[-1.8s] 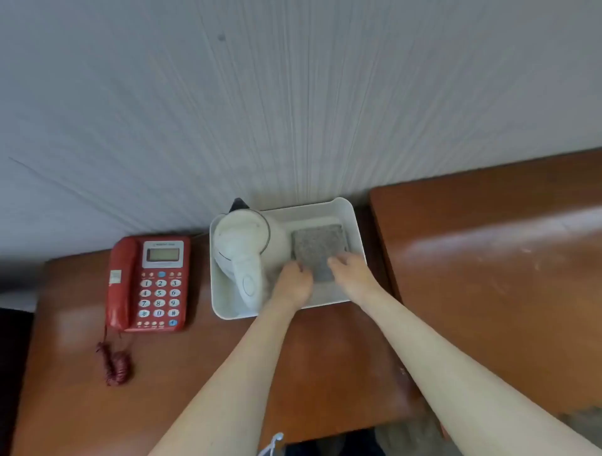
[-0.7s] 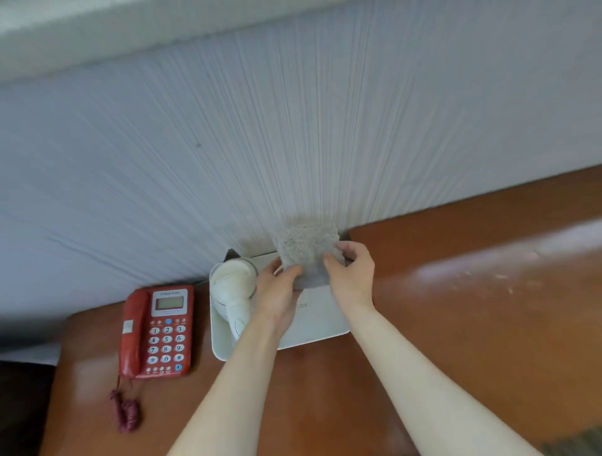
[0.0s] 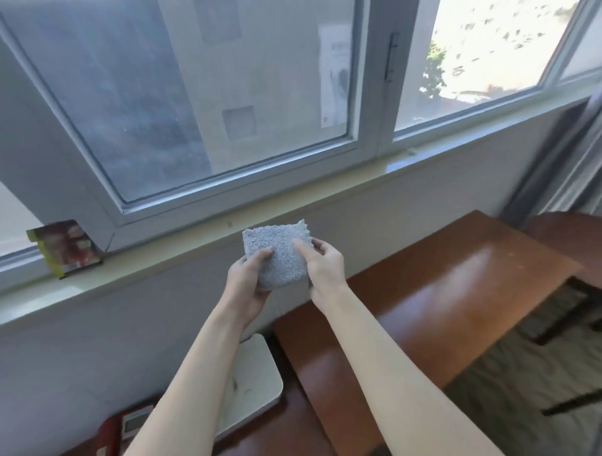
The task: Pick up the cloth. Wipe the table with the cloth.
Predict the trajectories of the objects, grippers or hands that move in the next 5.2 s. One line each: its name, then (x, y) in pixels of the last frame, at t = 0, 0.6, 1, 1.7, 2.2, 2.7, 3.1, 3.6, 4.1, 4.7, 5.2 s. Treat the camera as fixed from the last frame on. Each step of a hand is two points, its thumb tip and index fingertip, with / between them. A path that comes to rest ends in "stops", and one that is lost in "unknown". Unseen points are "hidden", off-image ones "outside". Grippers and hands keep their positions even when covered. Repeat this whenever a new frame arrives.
small gray cleaning cloth: (278, 255) (581, 265) outside outside (581, 192) (526, 236) (495, 247) (468, 250) (427, 251) (484, 248) (442, 262)
left hand: (273, 253)/(275, 250) (573, 248)/(580, 251) outside outside/(599, 208) (568, 190)/(563, 190) (479, 255)/(461, 248) (459, 271)/(446, 261) (456, 268)/(444, 257) (417, 264)/(403, 256) stops
right hand: (289, 243)/(300, 242) outside outside outside (586, 189)/(588, 186) (532, 245)/(528, 233) (483, 249)/(482, 243) (462, 255)/(454, 247) (422, 257)/(414, 248) (473, 252)/(472, 244) (435, 270)/(429, 258)

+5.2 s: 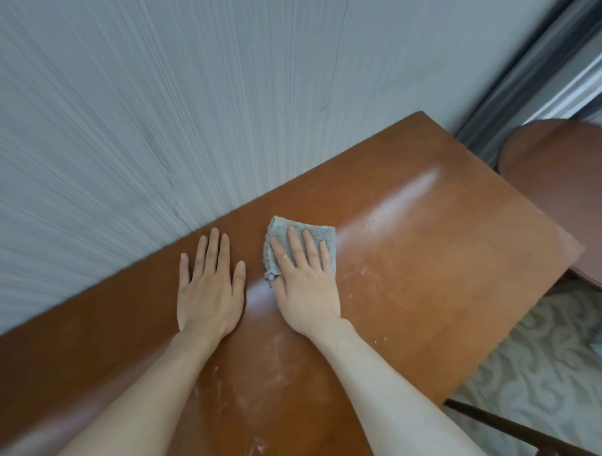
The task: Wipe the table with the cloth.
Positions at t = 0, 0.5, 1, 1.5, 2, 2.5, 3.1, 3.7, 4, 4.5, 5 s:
small gray cleaning cloth: (301, 252) (444, 249) (316, 278) (408, 315) (258, 296) (387, 346) (441, 373) (283, 313) (210, 265) (265, 344) (194, 349)
left hand: (237, 261)/(220, 233) (239, 262)/(219, 233) (227, 277)/(219, 242) (221, 289)/(218, 252) (216, 287)/(215, 251) (223, 288)/(218, 251) (223, 288)/(217, 251) (146, 301)/(150, 262) (138, 303)/(142, 266) stops
right hand: (279, 273)/(278, 239) (419, 263)/(422, 234) (288, 301)/(293, 264) (370, 324)/(389, 292) (224, 316)/(237, 278) (343, 352)/(368, 315) (403, 380)/(425, 339) (249, 331)/(266, 288) (177, 284)/(189, 245) (238, 366)/(246, 320) (148, 379)/(175, 327)

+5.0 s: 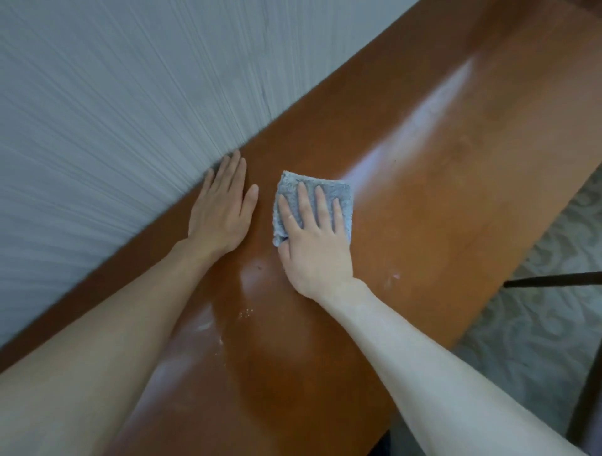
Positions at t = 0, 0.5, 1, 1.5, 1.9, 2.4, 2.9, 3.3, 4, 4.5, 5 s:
small gray cleaning cloth: (313, 211) (410, 257) (286, 245) (404, 298) (311, 290) (412, 349) (336, 290) (269, 176) (259, 306) (253, 332) (180, 318)
left hand: (253, 185)/(239, 159) (235, 237)/(231, 202) (230, 233)/(231, 200) (234, 236)/(231, 204) (235, 236)/(233, 204) (233, 235)/(231, 202) (199, 243)/(206, 207) (196, 239)/(206, 206) (149, 262)/(163, 228) (143, 272)/(157, 236) (147, 268)/(159, 233)
right hand: (283, 237)/(287, 200) (372, 274)/(391, 236) (249, 271)/(265, 229) (365, 311)/(383, 271) (269, 304)/(289, 261) (367, 357)/(397, 315) (295, 300)/(319, 260) (238, 188)/(248, 157) (222, 324)/(243, 279) (219, 354)/(237, 306) (139, 345)/(161, 298)

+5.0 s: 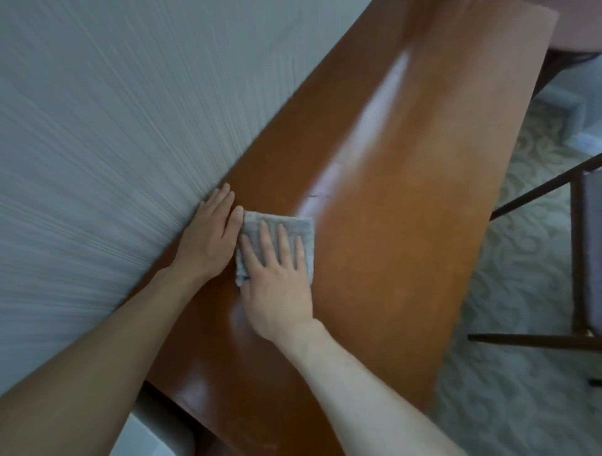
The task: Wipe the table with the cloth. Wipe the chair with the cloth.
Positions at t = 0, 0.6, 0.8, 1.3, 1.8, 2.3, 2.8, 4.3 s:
small gray cleaning cloth: (276, 248) (435, 248) (415, 268) (230, 361) (398, 366) (181, 316) (243, 352) hidden
left hand: (238, 210)/(229, 192) (256, 261)/(244, 233) (224, 280)/(210, 252) (222, 281)/(210, 255) (254, 318)/(244, 282) (138, 332)/(137, 303) (214, 361)/(212, 349) unknown
right hand: (248, 276)/(252, 238) (407, 266)/(410, 230) (385, 288)/(388, 248) (197, 399)/(200, 345) (365, 390)/(369, 339) (152, 357)/(144, 308) (214, 396)/(210, 343) unknown

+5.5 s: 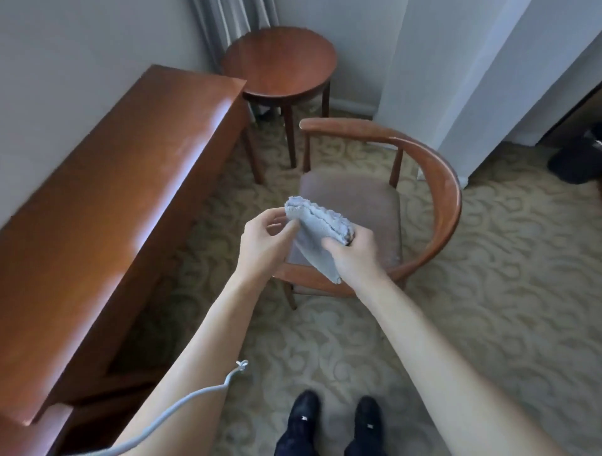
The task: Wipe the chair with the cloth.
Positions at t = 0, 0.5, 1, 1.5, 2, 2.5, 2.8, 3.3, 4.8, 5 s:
small gray cleaning cloth: (318, 235) (292, 266) (354, 274) (326, 270) (414, 257) (423, 248) (438, 236) (407, 259) (546, 194) (545, 171)
left hand: (297, 222)/(300, 213) (268, 264)/(269, 272) (305, 250)/(298, 268) (293, 255)/(292, 268) (307, 252)/(303, 271) (361, 257)/(353, 271) (361, 257)/(355, 273) (390, 258)/(391, 263) (532, 174)/(537, 162) (525, 162)/(532, 148)
right hand: (328, 243)/(320, 232) (275, 280)/(279, 260) (339, 280)/(342, 267) (304, 283)/(312, 261) (398, 265)/(399, 262) (404, 259)/(402, 253) (418, 256)/(414, 251) (402, 272)/(389, 256) (555, 189)/(545, 185) (549, 167)/(551, 161)

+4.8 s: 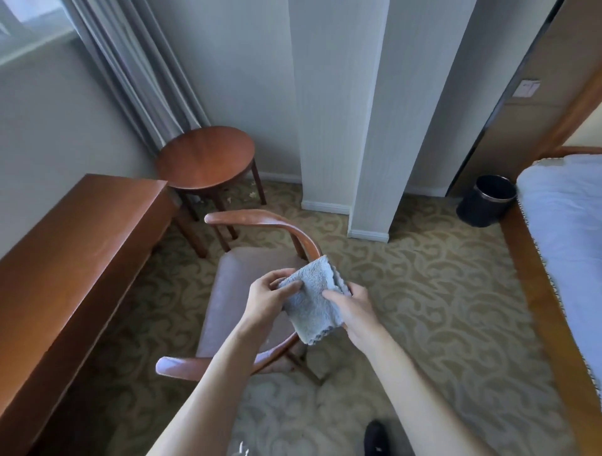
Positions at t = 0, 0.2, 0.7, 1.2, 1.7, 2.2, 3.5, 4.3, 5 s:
small gray cleaning cloth: (313, 299) (317, 278) (275, 294) (303, 304) (303, 307) (313, 268) (300, 206) (308, 248) (305, 244)
left hand: (299, 286)/(300, 277) (301, 273)/(304, 263) (264, 302)/(266, 296) (283, 308)/(288, 316) (277, 317)/(280, 324) (279, 310)/(281, 327) (288, 199)/(282, 197) (299, 249)/(306, 250) (293, 255)/(303, 254)
right hand: (320, 295)/(321, 288) (324, 274)/(322, 269) (290, 292)/(280, 290) (302, 309)/(306, 313) (295, 321)/(301, 330) (312, 277)/(316, 280) (302, 198)/(299, 201) (315, 262)/(317, 266) (314, 256)/(317, 261)

